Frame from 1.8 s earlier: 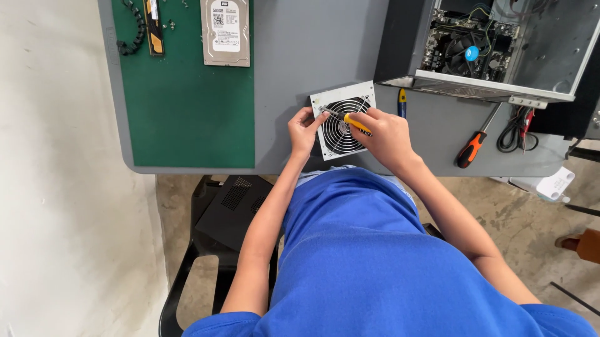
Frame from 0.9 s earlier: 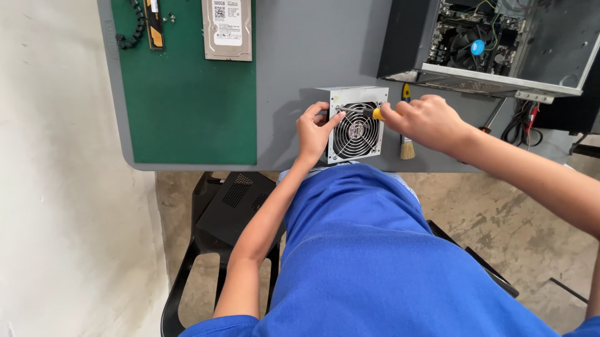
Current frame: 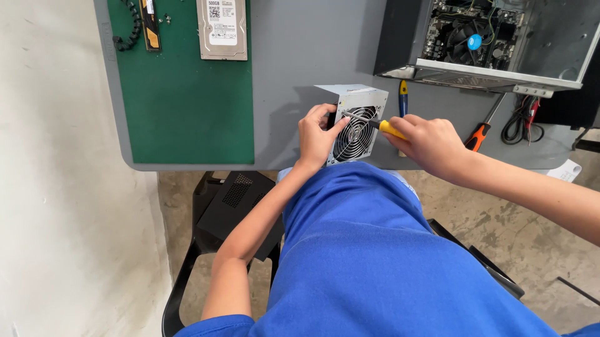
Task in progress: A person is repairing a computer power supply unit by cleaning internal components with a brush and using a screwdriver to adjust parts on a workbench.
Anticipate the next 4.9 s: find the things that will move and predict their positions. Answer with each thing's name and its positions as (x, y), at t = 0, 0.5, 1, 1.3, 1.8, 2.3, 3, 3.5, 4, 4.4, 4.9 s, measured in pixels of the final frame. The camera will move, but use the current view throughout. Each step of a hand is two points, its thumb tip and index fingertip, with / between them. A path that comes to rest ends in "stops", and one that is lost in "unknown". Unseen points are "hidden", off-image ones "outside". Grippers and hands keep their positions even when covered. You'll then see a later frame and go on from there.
silver power supply cover with fan grille: (355, 129) (356, 128) (358, 128) (359, 130) (356, 131) (356, 129) (344, 125) (335, 117) stops
yellow-handled screwdriver: (382, 125) (392, 125) (394, 126) (394, 132) (394, 131) (392, 132) (378, 126) (335, 151) (329, 148) (319, 149) (323, 138)
left hand: (347, 120)/(338, 112) (351, 121)/(340, 112) (353, 121)/(345, 112) (355, 124)/(349, 111) (352, 125)/(347, 112) (353, 124)/(348, 111) (334, 104)/(322, 86) (315, 108)/(309, 107) (308, 124)/(306, 127) (306, 123)/(305, 126) (305, 120)/(305, 124)
right hand: (391, 137)/(394, 126) (400, 145)/(399, 126) (400, 127)/(394, 135) (404, 140)/(397, 121) (398, 129)/(387, 129) (395, 140)/(396, 123) (370, 123)/(365, 128) (339, 157)/(333, 146) (338, 153)/(332, 143) (336, 151)/(330, 149) (325, 141)/(336, 138)

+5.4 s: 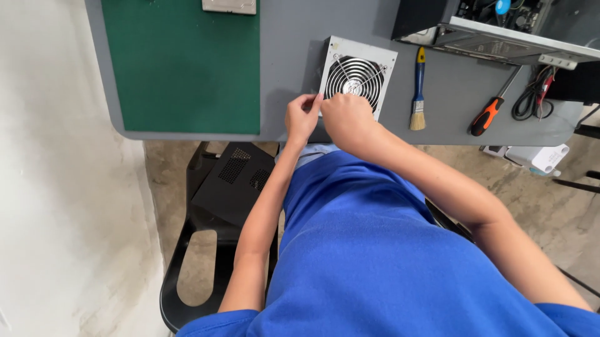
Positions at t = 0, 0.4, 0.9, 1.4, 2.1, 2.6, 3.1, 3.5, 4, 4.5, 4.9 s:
silver power supply cover with fan grille: (355, 82) (355, 86) (350, 97) (339, 69) (339, 69) (339, 69) (339, 69) (339, 69) (342, 73) (359, 67) (360, 66)
yellow-handled screwdriver: (368, 108) (395, 108) (443, 102) (439, 93) stops
small silver screw: hidden hidden hidden hidden outside (277, 27) (369, 83) (379, 106) (368, 100) (355, 93) (345, 87)
left hand: (322, 93)/(320, 96) (324, 106)/(317, 98) (327, 126)/(319, 115) (286, 77)/(282, 81) outside (288, 26)/(287, 36) (374, 80)/(371, 84) (389, 85)/(394, 71) (366, 62)/(357, 42) (346, 60)/(328, 69) (325, 78)/(327, 85)
right hand: (335, 114)/(336, 120) (409, 102)/(407, 106) (443, 117)/(455, 107) (446, 109)/(471, 96) (443, 108)/(446, 97) (385, 68)/(386, 49) (369, 88)/(368, 82) (382, 102)/(376, 104) (424, 107)/(420, 109) (407, 98)/(407, 90) (358, 90)/(346, 87)

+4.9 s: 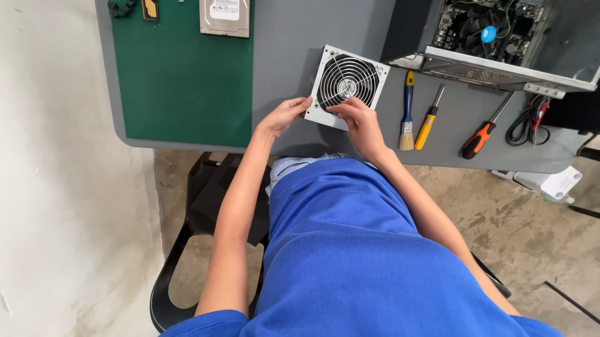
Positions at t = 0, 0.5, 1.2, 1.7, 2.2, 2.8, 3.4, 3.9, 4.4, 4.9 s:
silver power supply cover with fan grille: (347, 89) (350, 90) (344, 97) (346, 96) (353, 94) stops
small silver screw: (327, 110) (319, 108) (317, 117) (323, 114) (332, 115) (338, 115) hidden hidden hidden hidden
left hand: (314, 98)/(318, 104) (312, 103)/(320, 111) (321, 92)/(316, 99) (330, 112)/(318, 100) (338, 110)/(325, 97) (348, 106)/(331, 95) (347, 111)/(332, 102) (352, 109)/(332, 104) (353, 109)/(332, 105) (346, 110)/(325, 102)
right hand: (341, 113)/(328, 110) (337, 107)/(322, 108) (334, 110)/(318, 116) (333, 110)/(326, 111) (336, 112)/(336, 113) (341, 117)/(354, 111) (343, 122)/(342, 119) (350, 121)/(354, 125) (353, 125)/(351, 122) (344, 128)/(340, 120)

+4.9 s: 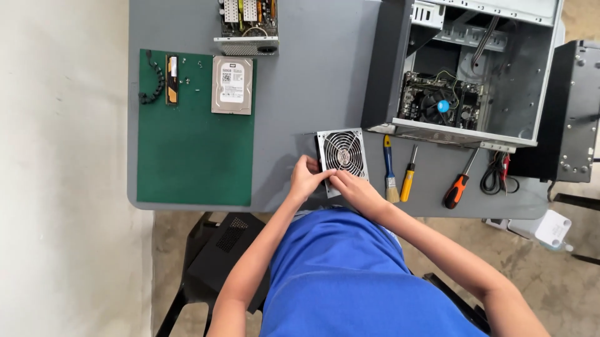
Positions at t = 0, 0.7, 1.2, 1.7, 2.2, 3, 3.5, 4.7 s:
silver power supply cover with fan grille: (343, 159) (340, 157) (334, 152) (336, 151) (337, 153) (337, 153) (337, 154) (347, 172)
yellow-handled screwdriver: (410, 173) (410, 173) (415, 175) (365, 174) (349, 177) (337, 176) (345, 172) (360, 196)
left hand: (335, 172)/(316, 166) (327, 163)/(315, 164) (317, 164)/(310, 166) (319, 161)/(312, 163) (318, 163)/(313, 165) (328, 166)/(314, 164) (329, 168)/(313, 167) (341, 183)/(320, 174)
right hand: (334, 187)/(331, 180) (337, 183)/(344, 177) (417, 193)/(422, 190) (376, 175)/(372, 170) (359, 176)/(353, 174) (346, 172)/(353, 179) (351, 173)/(360, 165) (360, 192)/(370, 207)

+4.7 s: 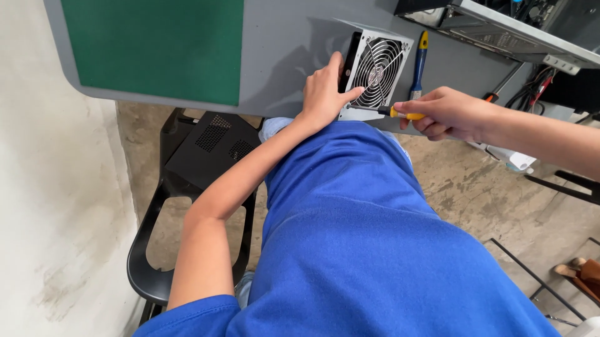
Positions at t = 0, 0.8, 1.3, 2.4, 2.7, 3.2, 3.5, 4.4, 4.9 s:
silver power supply cover with fan grille: (375, 75) (378, 83) (375, 77) (375, 82) (356, 71) (363, 74) (364, 73) (359, 74) (357, 76)
yellow-handled screwdriver: (392, 111) (389, 121) (385, 128) (384, 118) (374, 113) (385, 114) (389, 115) (386, 117) (384, 115)
left hand: (363, 89)/(339, 73) (364, 96)/(346, 75) (364, 87)/(341, 60) (347, 84)/(337, 85) (342, 71)/(322, 74) (331, 102)/(342, 77) (340, 103)/(340, 83) (337, 110)/(334, 88) (334, 111)/(334, 91)
right hand: (394, 106)/(401, 127) (388, 119)/(399, 137) (386, 149)/(390, 137) (389, 116)/(386, 119) (379, 113)/(375, 114) (390, 127)/(387, 105) (393, 117)/(385, 116) (389, 122)/(379, 116) (372, 121)/(396, 118)

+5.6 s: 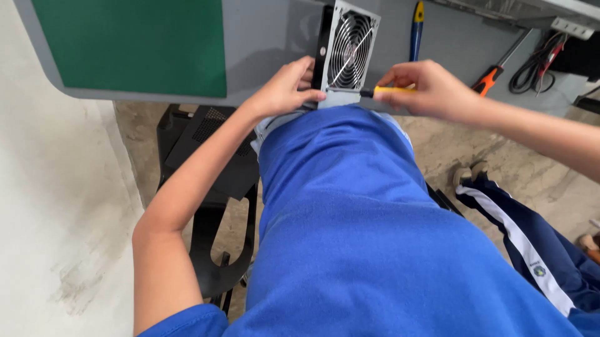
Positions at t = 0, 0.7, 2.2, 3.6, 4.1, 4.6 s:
silver power supply cover with fan grille: (349, 53) (343, 57) (332, 27) (327, 35) stops
yellow-handled screwdriver: (376, 93) (366, 101) (450, 51) (489, 57) stops
left hand: (328, 98)/(325, 73) (322, 100)/(318, 74) (298, 64)/(302, 43) outside outside outside
right hand: (374, 97)/(378, 96) (362, 94)/(364, 112) (442, 70)/(449, 62) (426, 93)/(425, 88) (334, 9)/outside outside/(320, 1)

